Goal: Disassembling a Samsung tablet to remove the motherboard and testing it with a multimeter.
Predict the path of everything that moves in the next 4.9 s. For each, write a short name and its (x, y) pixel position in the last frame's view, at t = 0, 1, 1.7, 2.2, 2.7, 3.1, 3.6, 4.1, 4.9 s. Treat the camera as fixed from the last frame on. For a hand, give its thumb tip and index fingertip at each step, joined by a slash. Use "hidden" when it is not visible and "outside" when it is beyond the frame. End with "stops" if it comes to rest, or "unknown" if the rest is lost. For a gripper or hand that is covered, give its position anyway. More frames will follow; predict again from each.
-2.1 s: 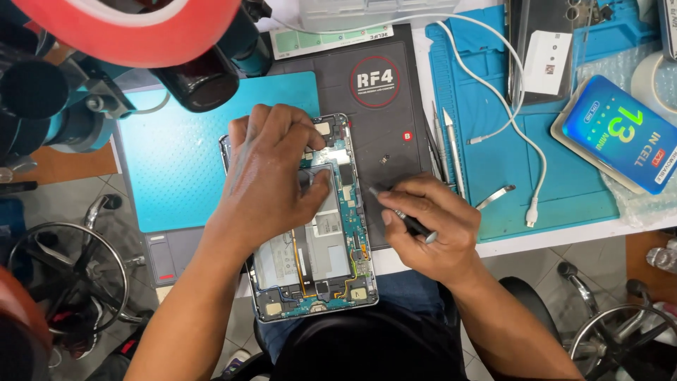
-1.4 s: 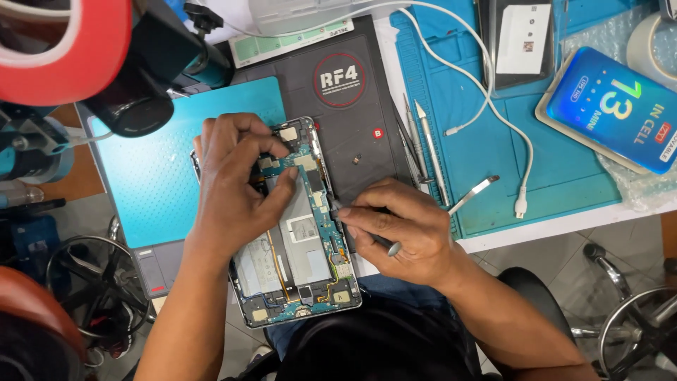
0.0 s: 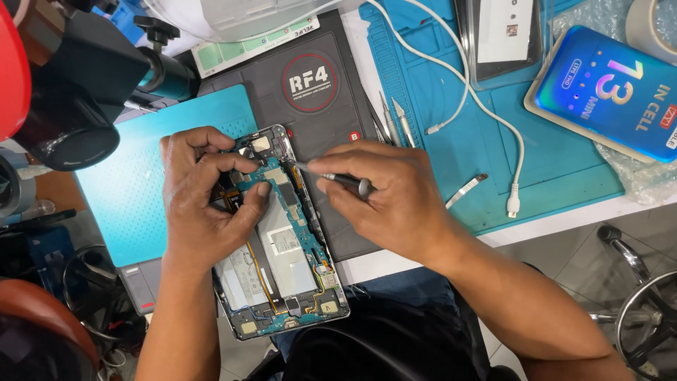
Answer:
precision screwdriver: (336, 178) (333, 163) (326, 162) (324, 155) (317, 154) (317, 152) (335, 151) (338, 156) (337, 156)
left hand: (264, 177)/(249, 162) (266, 180)/(251, 163) (262, 180)/(252, 164) (265, 181)/(257, 164) (264, 178)/(259, 166) (265, 180)/(257, 168) (268, 160)/(260, 134) (263, 148)/(258, 157) (263, 148)/(259, 157)
right hand: (322, 179)/(312, 165) (324, 165)/(312, 151) (316, 167)/(304, 156) (318, 161)/(307, 147) (318, 159)/(307, 149) (318, 159)/(307, 148) (333, 158)/(323, 146) (343, 158)/(329, 152) (343, 156)/(325, 154)

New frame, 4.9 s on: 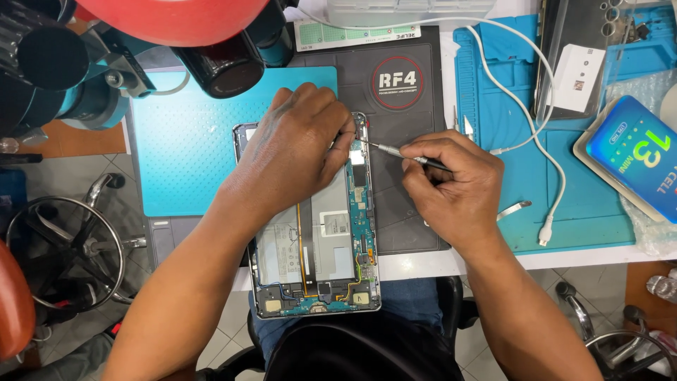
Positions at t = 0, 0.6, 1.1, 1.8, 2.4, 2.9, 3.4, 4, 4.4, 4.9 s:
precision screwdriver: (409, 157) (407, 158) (464, 143) (516, 261) (476, 276) (502, 318) (396, 307) (410, 294) (427, 288) (472, 271)
left hand: (346, 132)/(340, 139) (354, 202)/(348, 163) (359, 217)/(344, 166) (358, 251)/(348, 207) (365, 261)/(352, 197) (365, 262)/(351, 202) (365, 259)/(353, 192) (370, 273)/(351, 199) (360, 252)/(340, 194) (366, 235)/(353, 182)
right hand: (413, 158)/(401, 152) (416, 162)/(404, 156) (470, 158)/(482, 154) (520, 277)/(527, 257) (478, 289)/(486, 277) (476, 311)/(490, 309) (374, 307)/(378, 275) (381, 299)/(386, 270) (402, 290)/(404, 266) (453, 272)/(449, 256)

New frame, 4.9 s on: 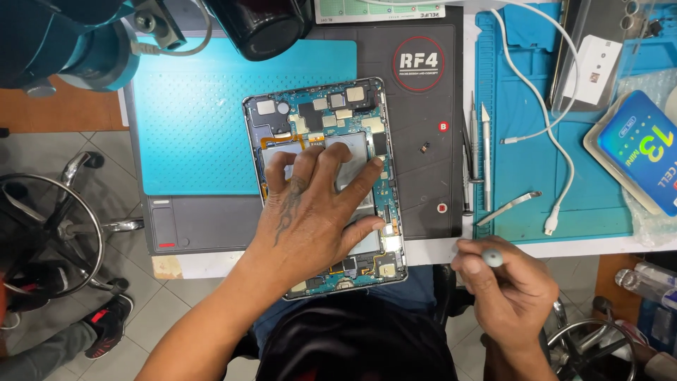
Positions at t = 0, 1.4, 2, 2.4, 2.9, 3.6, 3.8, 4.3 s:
opened Samsung tablet: (326, 187) (327, 186) (327, 186) (327, 186) (333, 185) (344, 185) (343, 184) (335, 190)
precision screwdriver: (487, 257) (466, 215) (466, 216) (447, 194) (446, 188) (452, 185) (449, 186) (451, 271)
left hand: (382, 220)/(373, 164) (395, 216)/(377, 142) (396, 209)/(379, 141) (369, 168)/(374, 133) (370, 157)/(396, 124) (387, 159)/(390, 116) (390, 169)/(391, 138) (375, 211)/(383, 206)
right hand: (468, 259)/(463, 242) (479, 228)/(465, 205) (478, 226)/(465, 205) (448, 201)/(437, 186) (448, 194)/(436, 176) (455, 191)/(442, 175) (455, 192)/(441, 177) (451, 279)/(445, 259)

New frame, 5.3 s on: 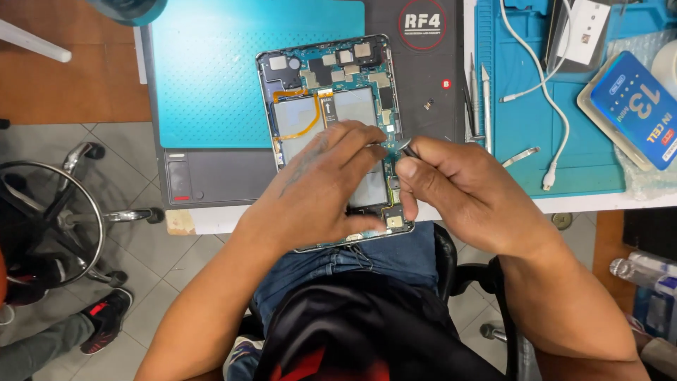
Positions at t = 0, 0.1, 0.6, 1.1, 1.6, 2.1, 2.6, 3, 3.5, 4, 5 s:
opened Samsung tablet: (336, 143) (334, 143) (337, 144) (315, 134) (295, 133) (298, 152) (301, 147) (307, 153) (312, 152) (314, 153) (311, 160)
precision screwdriver: (409, 151) (398, 155) (423, 144) (456, 159) (402, 98) (438, 150) (451, 159) (452, 165) (454, 166) (454, 166) (417, 177)
left hand: (390, 232)/(384, 156) (383, 272)/(385, 159) (359, 245)/(385, 169) (263, 229)/(276, 200) (235, 210)/(240, 193) (224, 209)/(225, 172) (289, 208)/(297, 224) (288, 209)/(300, 233) (292, 206)/(302, 220) (298, 198)/(300, 208) (299, 199)/(297, 211)
right hand: (401, 164)/(417, 206) (390, 166)/(407, 211) (418, 157)/(418, 194) (441, 170)/(435, 165) (393, 103)/(389, 67) (427, 150)/(423, 123) (426, 150)/(430, 136) (422, 154)/(431, 143) (423, 154)/(430, 151) (425, 154)/(430, 154) (410, 160)/(399, 158)

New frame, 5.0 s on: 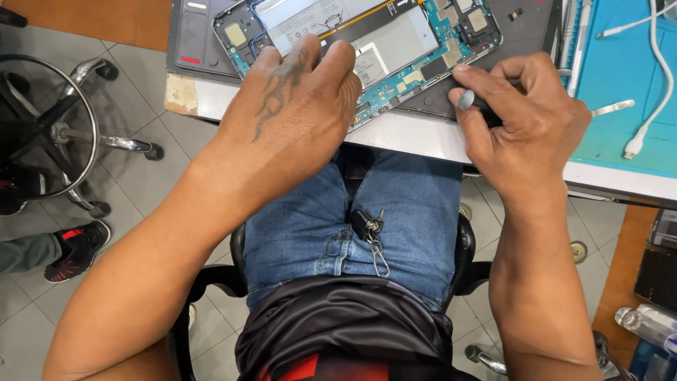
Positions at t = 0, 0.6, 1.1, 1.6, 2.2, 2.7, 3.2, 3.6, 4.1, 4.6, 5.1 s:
opened Samsung tablet: (355, 38) (358, 39) (359, 41) (357, 47) (351, 50) (351, 52) (351, 46) (353, 38) stops
precision screwdriver: (474, 104) (486, 98) (478, 99) (477, 167) (377, 158) (371, 157) (381, 173) (414, 172) (405, 163) (408, 162) (402, 154)
left hand: (328, 87)/(322, 105) (343, 90)/(339, 110) (343, 92)/(334, 101) (326, 92)/(331, 96) (336, 99)/(325, 106) (332, 99)/(320, 106) (331, 120)/(333, 103) (339, 116)/(332, 100) (325, 110)/(329, 92) (319, 101)/(318, 100) (338, 113)/(328, 88)
right hand: (468, 83)/(459, 71) (472, 85)/(478, 75) (461, 89)/(468, 74) (477, 165)/(472, 163) (367, 168)/(368, 157) (376, 161)/(360, 162) (380, 190)/(373, 179) (415, 198)/(412, 175) (401, 186)/(401, 164) (406, 183)/(405, 164) (395, 166)/(393, 150)

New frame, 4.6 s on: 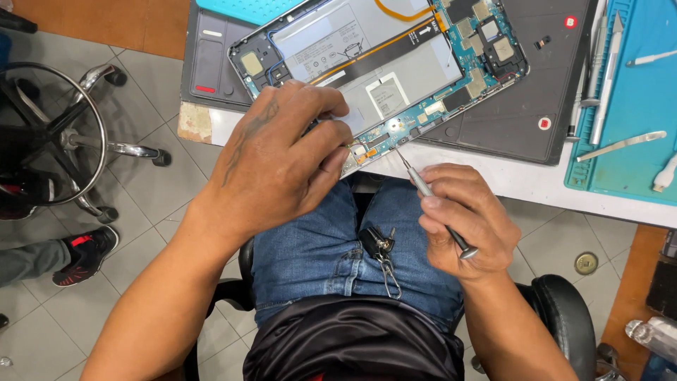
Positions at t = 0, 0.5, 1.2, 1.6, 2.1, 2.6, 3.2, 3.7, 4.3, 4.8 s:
precision screwdriver: (433, 201) (428, 195) (426, 186) (467, 199) (498, 204) (495, 205) (507, 206) (554, 181) (529, 172) (382, 183)
blue L-shaped motherboard: (455, 101) (453, 99) (455, 97) (455, 98) (457, 97) (457, 98) (414, 82) (385, 81) (386, 84) (381, 79)
left hand: (341, 138)/(341, 138) (360, 150)/(351, 126) (387, 152)/(368, 113) (388, 147)/(375, 123) (395, 145)/(382, 123) (397, 151)/(383, 126) (351, 132)/(329, 108) (311, 115)/(293, 90) (310, 116)/(293, 92) (296, 101)/(280, 73)
right hand: (431, 224)/(428, 201) (420, 209)/(418, 188) (416, 201)/(413, 183) (466, 220)/(465, 197) (499, 223)/(499, 208) (495, 224)/(494, 207) (508, 228)/(506, 210) (549, 203)/(549, 186) (510, 187)/(513, 173) (376, 209)/(357, 180)

